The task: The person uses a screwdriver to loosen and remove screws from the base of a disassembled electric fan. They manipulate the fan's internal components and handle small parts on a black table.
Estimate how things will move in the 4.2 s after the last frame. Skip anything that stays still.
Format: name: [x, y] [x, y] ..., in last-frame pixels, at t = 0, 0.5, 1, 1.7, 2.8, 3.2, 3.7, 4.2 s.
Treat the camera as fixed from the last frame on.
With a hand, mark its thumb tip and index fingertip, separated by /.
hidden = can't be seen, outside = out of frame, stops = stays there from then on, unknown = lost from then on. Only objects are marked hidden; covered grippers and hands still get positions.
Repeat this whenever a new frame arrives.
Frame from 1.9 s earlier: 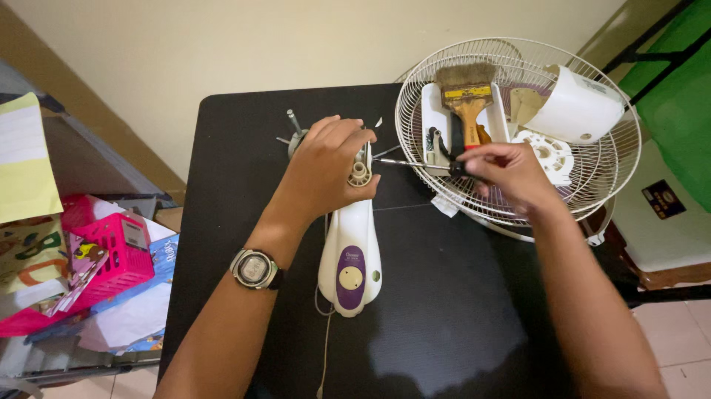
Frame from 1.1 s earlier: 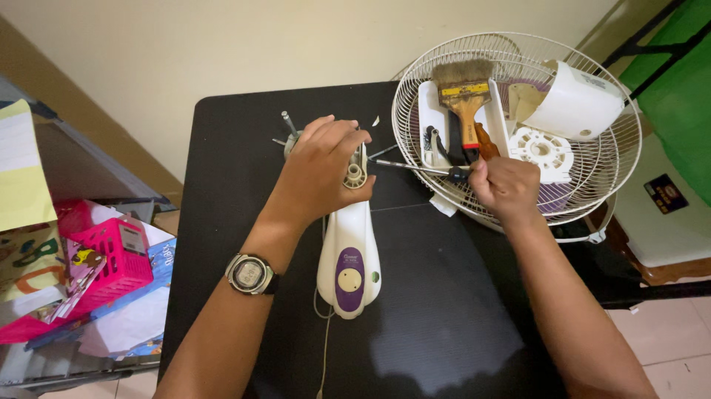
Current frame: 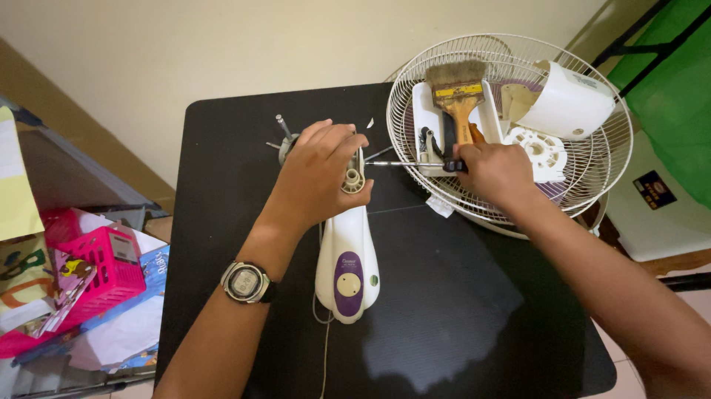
screwdriver with black and red handle: [449, 165] [448, 166] [449, 167] [445, 177] [439, 178] [441, 176] [436, 188] [410, 190]
left hand: [369, 181]/[363, 141] [369, 183]/[363, 142] [370, 181]/[363, 141] [369, 183]/[362, 143] [368, 186]/[363, 145] [369, 185]/[364, 144] [369, 185]/[364, 135] [330, 182]/[325, 160]
right hand: [462, 170]/[461, 154] [458, 180]/[457, 175] [449, 180]/[459, 171] [407, 175]/[424, 187] [400, 179]/[414, 188] [402, 182]/[421, 176] [409, 178]/[418, 180] [384, 165]/[377, 160]

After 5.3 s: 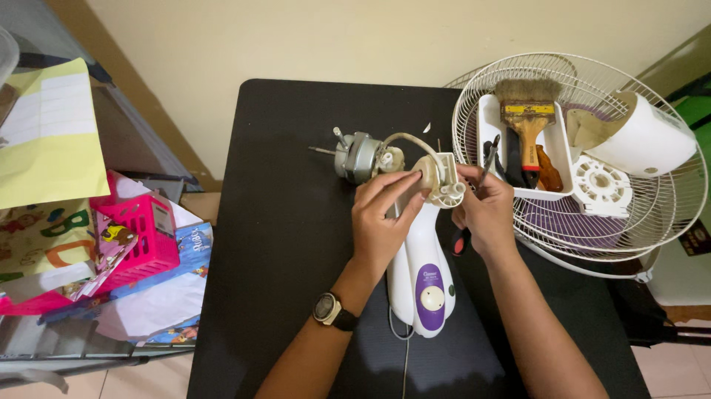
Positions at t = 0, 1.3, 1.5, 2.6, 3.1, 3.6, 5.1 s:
screwdriver with black and red handle: [475, 197] [531, 194] [529, 187] [522, 200] [518, 195] [522, 185] [520, 184]
left hand: [422, 195]/[416, 174] [427, 211]/[415, 176] [427, 212]/[415, 176] [433, 217]/[419, 175] [441, 225]/[417, 172] stops
right hand: [456, 177]/[449, 169] [506, 191]/[499, 176] [498, 188]/[490, 174] [483, 191]/[482, 184] [483, 193]/[486, 192] [497, 194]/[492, 184] [508, 193]/[509, 187]

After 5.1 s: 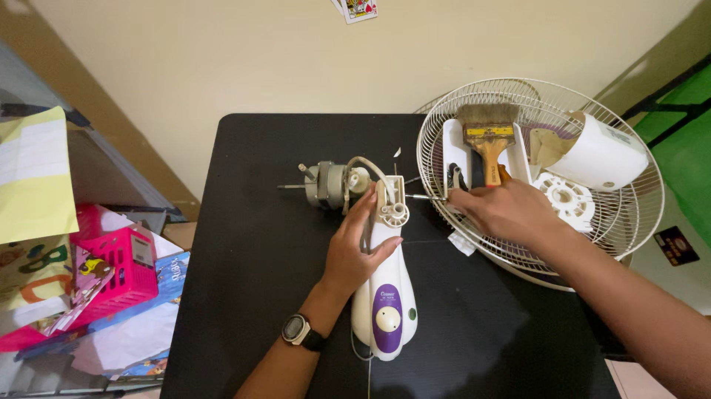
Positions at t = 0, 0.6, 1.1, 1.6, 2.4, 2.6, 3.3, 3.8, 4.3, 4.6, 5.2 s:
right hand: [465, 209]/[465, 204] [464, 211]/[463, 207] [463, 210]/[473, 209] [467, 205]/[489, 205] [470, 210]/[477, 213] [469, 209]/[480, 209] [478, 207]/[484, 205] [470, 206]/[480, 204] [472, 207]/[480, 204] [475, 206]/[483, 205] [475, 203]/[493, 201]

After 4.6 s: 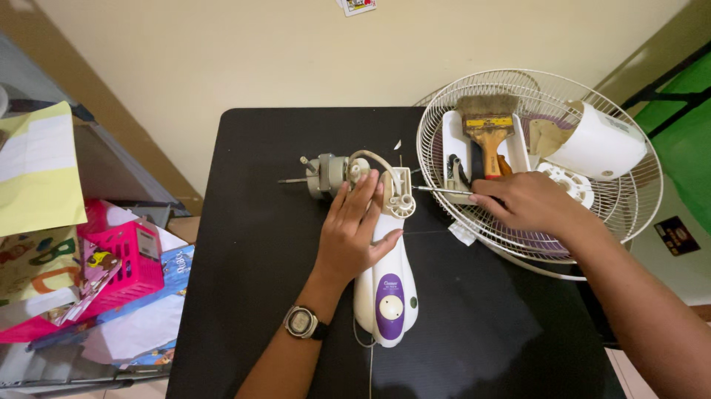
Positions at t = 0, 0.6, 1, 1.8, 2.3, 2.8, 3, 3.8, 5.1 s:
screwdriver with black and red handle: [484, 196] [484, 193] [484, 191] [479, 194] [480, 189] [474, 194] [475, 189] [475, 197] [477, 183]
right hand: [475, 199]/[482, 198] [475, 196]/[493, 194] [483, 189]/[491, 189] [465, 199]/[477, 196] [468, 192]/[484, 190] [459, 199]/[469, 199] [465, 195]/[484, 192] [456, 198]/[472, 205] [466, 184]/[462, 178]

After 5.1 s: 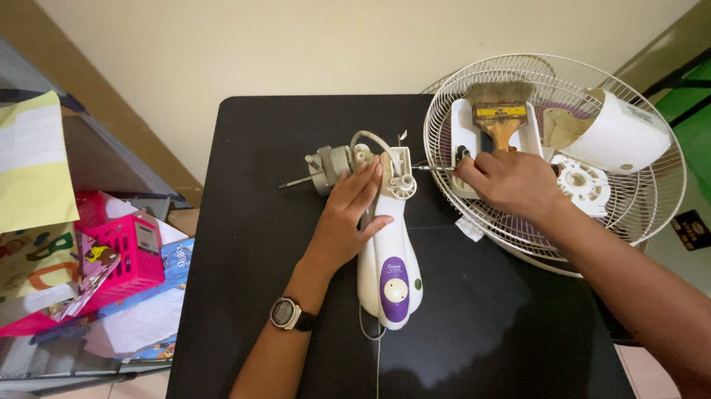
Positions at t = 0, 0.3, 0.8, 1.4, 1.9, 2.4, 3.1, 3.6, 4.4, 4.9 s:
screwdriver with black and red handle: [484, 170] [487, 177] [487, 177] [483, 180] [495, 174] [467, 207] [422, 220] [423, 247] stops
white and purple fan body: [390, 238] [390, 239] [390, 241] [388, 242] [387, 243] [388, 241] [390, 243] [390, 243] [367, 258] [362, 262]
left hand: [391, 224]/[380, 171] [393, 223]/[380, 168] [393, 224]/[381, 170] [394, 225]/[383, 169] [394, 225]/[380, 168] [391, 221]/[379, 168] [388, 212]/[380, 172] [384, 206]/[381, 172] [257, 186]/[303, 181] [294, 204]/[308, 198]
right hand: [473, 172]/[468, 165] [451, 182]/[459, 185] [441, 181]/[456, 181] [431, 179]/[441, 182] [454, 178]/[449, 170] [432, 190]/[441, 191] [409, 202]/[407, 190] [407, 203]/[411, 164] [328, 211]/[327, 168] [318, 194]/[318, 183]

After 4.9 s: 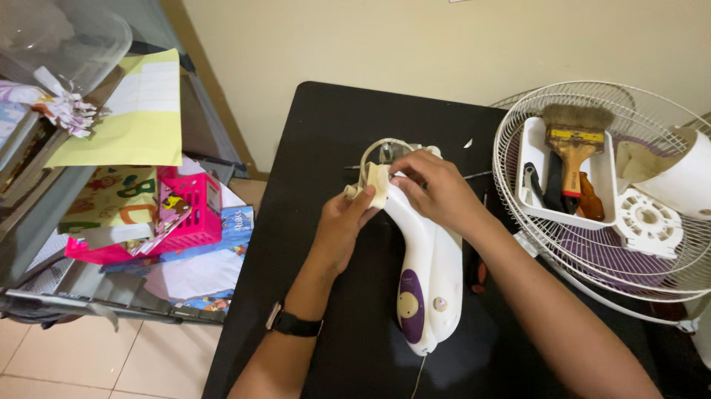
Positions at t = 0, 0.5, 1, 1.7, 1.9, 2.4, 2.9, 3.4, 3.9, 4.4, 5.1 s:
screwdriver with black and red handle: [481, 257] [481, 257] [481, 257] [481, 257] [481, 257] [490, 239] [493, 242] [532, 214] [572, 219] [564, 209] [566, 205]
white and purple fan body: [424, 257] [431, 258] [443, 259] [455, 256] [456, 256] [449, 253] [452, 254] [453, 250] stops
left hand: [368, 189]/[379, 186] [383, 191]/[389, 184] [455, 196]/[439, 163] [478, 222]/[461, 165] [474, 223]/[462, 170] [469, 219]/[456, 168] [472, 222]/[455, 170] [473, 216]/[456, 168] [467, 216]/[451, 164] [476, 221]/[458, 162] [488, 202]/[485, 154]
right hand: [394, 183]/[396, 172] [405, 185]/[409, 171] [457, 203]/[463, 178] [488, 211]/[490, 181] [497, 229]/[494, 202] [473, 258]/[480, 233] [490, 255]/[492, 227] [518, 229]/[530, 195] [557, 225]/[550, 207] [556, 212]/[549, 197] [548, 207]/[549, 195]

